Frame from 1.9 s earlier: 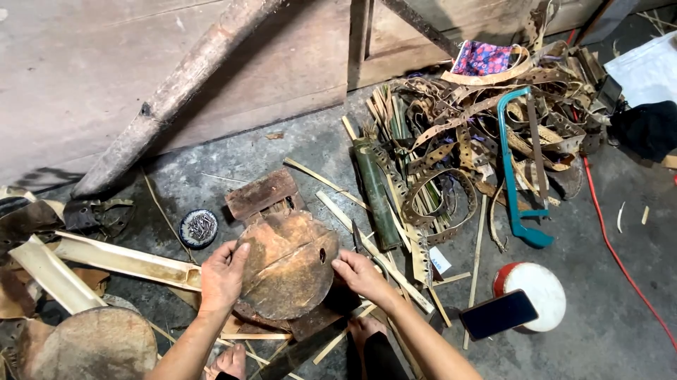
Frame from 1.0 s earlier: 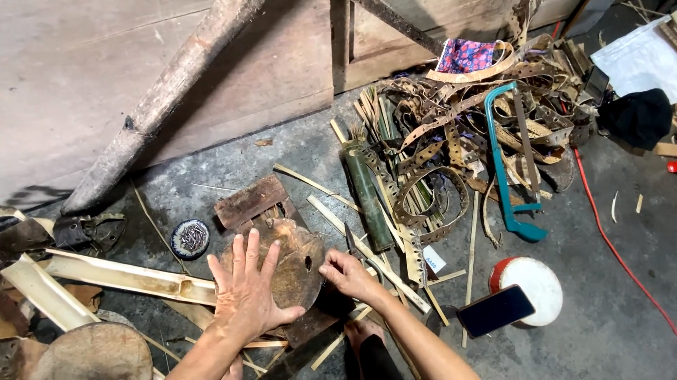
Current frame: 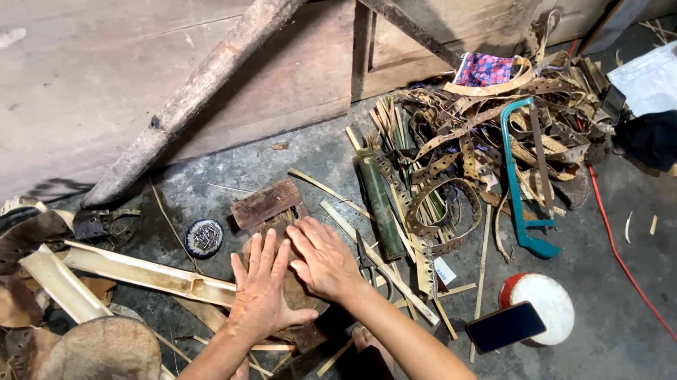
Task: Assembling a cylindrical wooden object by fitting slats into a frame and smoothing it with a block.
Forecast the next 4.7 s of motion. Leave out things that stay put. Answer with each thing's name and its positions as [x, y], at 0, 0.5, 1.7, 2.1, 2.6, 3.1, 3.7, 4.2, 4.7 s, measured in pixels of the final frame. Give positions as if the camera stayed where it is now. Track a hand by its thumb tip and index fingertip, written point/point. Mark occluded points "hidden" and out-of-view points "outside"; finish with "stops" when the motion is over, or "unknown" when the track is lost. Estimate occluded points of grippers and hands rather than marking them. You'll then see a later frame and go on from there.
left hand: [315, 318]/[286, 242] [304, 289]/[263, 238] [274, 277]/[246, 262] [281, 272]/[253, 261] [280, 271]/[272, 259] [282, 273]/[270, 242] [264, 255]/[266, 242] [291, 286]/[259, 253] [264, 281]/[237, 254]
right hand: [294, 262]/[289, 231] [295, 262]/[298, 224] [297, 265]/[299, 228] [296, 255]/[299, 220] [275, 240]/[273, 221] [277, 239]/[278, 223] [280, 241]/[279, 228] stops

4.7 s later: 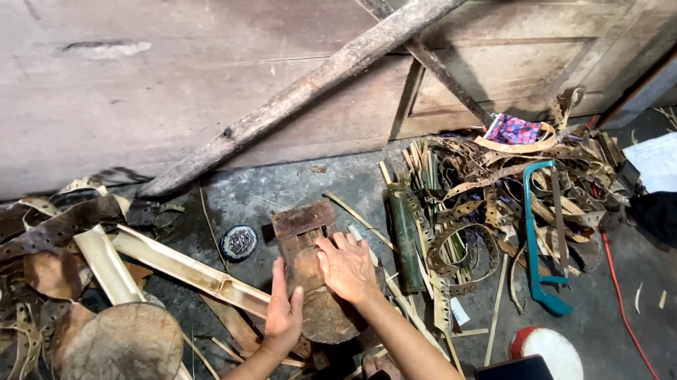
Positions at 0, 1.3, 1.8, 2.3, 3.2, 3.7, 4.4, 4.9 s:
round brown hide drumhead with a small hole: [326, 294] [336, 318] [334, 315] [330, 293] [328, 304] [333, 308] [350, 325] [339, 305]
left hand: [301, 289]/[279, 260] [260, 245]/[248, 222] [292, 293]/[275, 288] [284, 289]/[274, 282] [295, 300]/[296, 317] [291, 298]/[289, 312] [302, 290]/[275, 267] [284, 281]/[273, 262]
right hand: [322, 252]/[320, 243] [437, 310]/[420, 290] [384, 286]/[392, 268] [365, 284]/[371, 264] [368, 290]/[367, 291] [375, 293]/[378, 273] [342, 286]/[345, 253] [352, 273]/[346, 256]

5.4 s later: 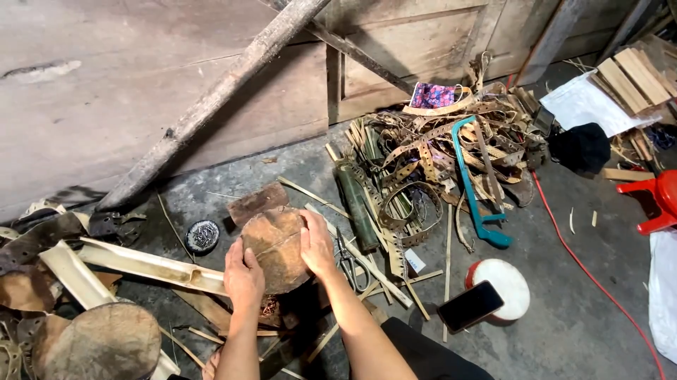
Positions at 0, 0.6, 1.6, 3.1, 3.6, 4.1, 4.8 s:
round brown hide drumhead with a small hole: [277, 250] [275, 253] [271, 248] [273, 246] [277, 229] [267, 243] [277, 247]
left hand: [248, 251]/[240, 239] [283, 240]/[270, 219] [232, 246]/[249, 237] unknown
right hand: [304, 229]/[300, 211] [304, 230]/[305, 212] [318, 233]/[316, 229] [322, 244]/[324, 228] [318, 232]/[317, 223] [322, 224]/[321, 224] [322, 234]/[316, 222]

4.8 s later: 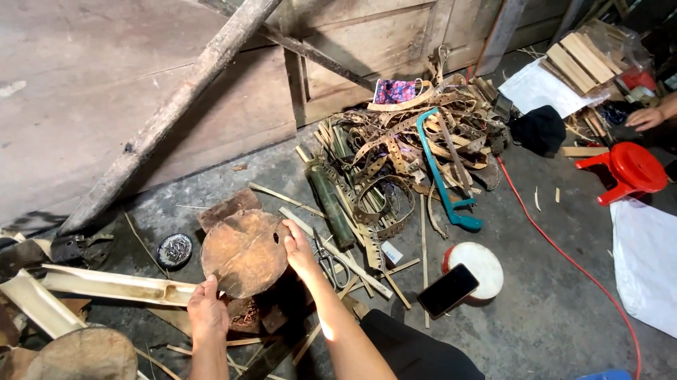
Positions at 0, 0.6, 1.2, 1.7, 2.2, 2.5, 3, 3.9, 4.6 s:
left hand: [211, 276]/[212, 282] [189, 273]/[179, 273] [177, 202]/[170, 182] unknown
right hand: [285, 233]/[280, 222] [295, 228]/[291, 209] [313, 226]/[304, 217] [322, 239]/[312, 232] [353, 241]/[344, 231] [332, 233]/[319, 223] [298, 243]/[304, 246] [298, 240]/[296, 243] [291, 252]/[300, 255]

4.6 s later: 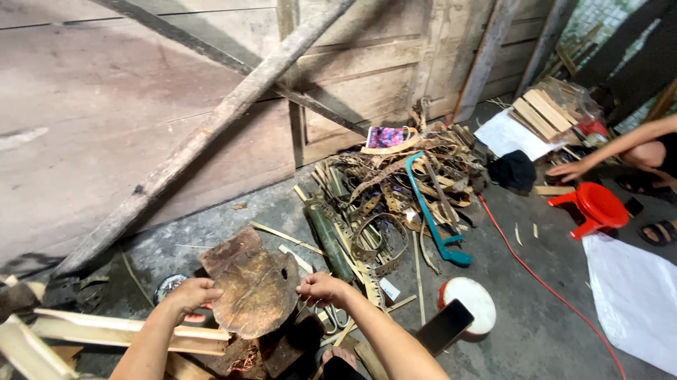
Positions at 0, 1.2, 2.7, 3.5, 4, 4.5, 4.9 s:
left hand: [221, 290]/[215, 295] [240, 325]/[228, 270] [276, 330]/[279, 315] [269, 321]/[280, 313] [281, 328]/[278, 319] [255, 296]/[234, 262] [253, 297]/[232, 263]
right hand: [296, 288]/[305, 291] [316, 303]/[295, 301] [316, 304]/[290, 298] [315, 307]/[295, 297] [307, 304]/[293, 301] [299, 289]/[305, 292] [298, 287]/[304, 293]

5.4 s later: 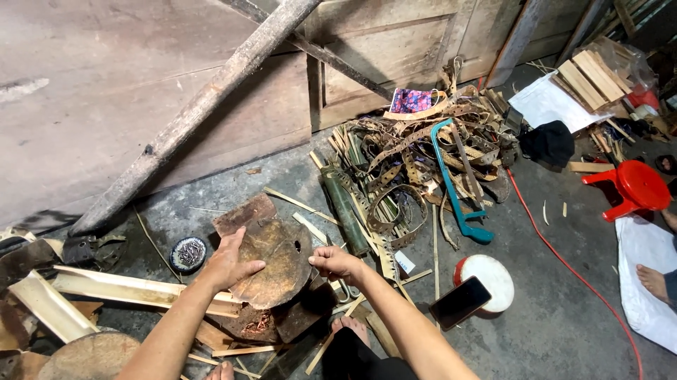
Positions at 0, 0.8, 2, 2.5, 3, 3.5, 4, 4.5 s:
left hand: [264, 266]/[243, 230] [265, 268]/[243, 228] [264, 266]/[243, 228] [264, 266]/[243, 228] [267, 263]/[245, 228] [266, 263]/[245, 228] [264, 269]/[240, 220] [272, 278]/[242, 240]
right hand: [308, 259]/[316, 264] [308, 259]/[316, 265] [313, 258]/[317, 265] [304, 269]/[321, 279] [305, 265]/[316, 272] [304, 265]/[317, 273] [301, 267]/[315, 275] [325, 268]/[320, 269]

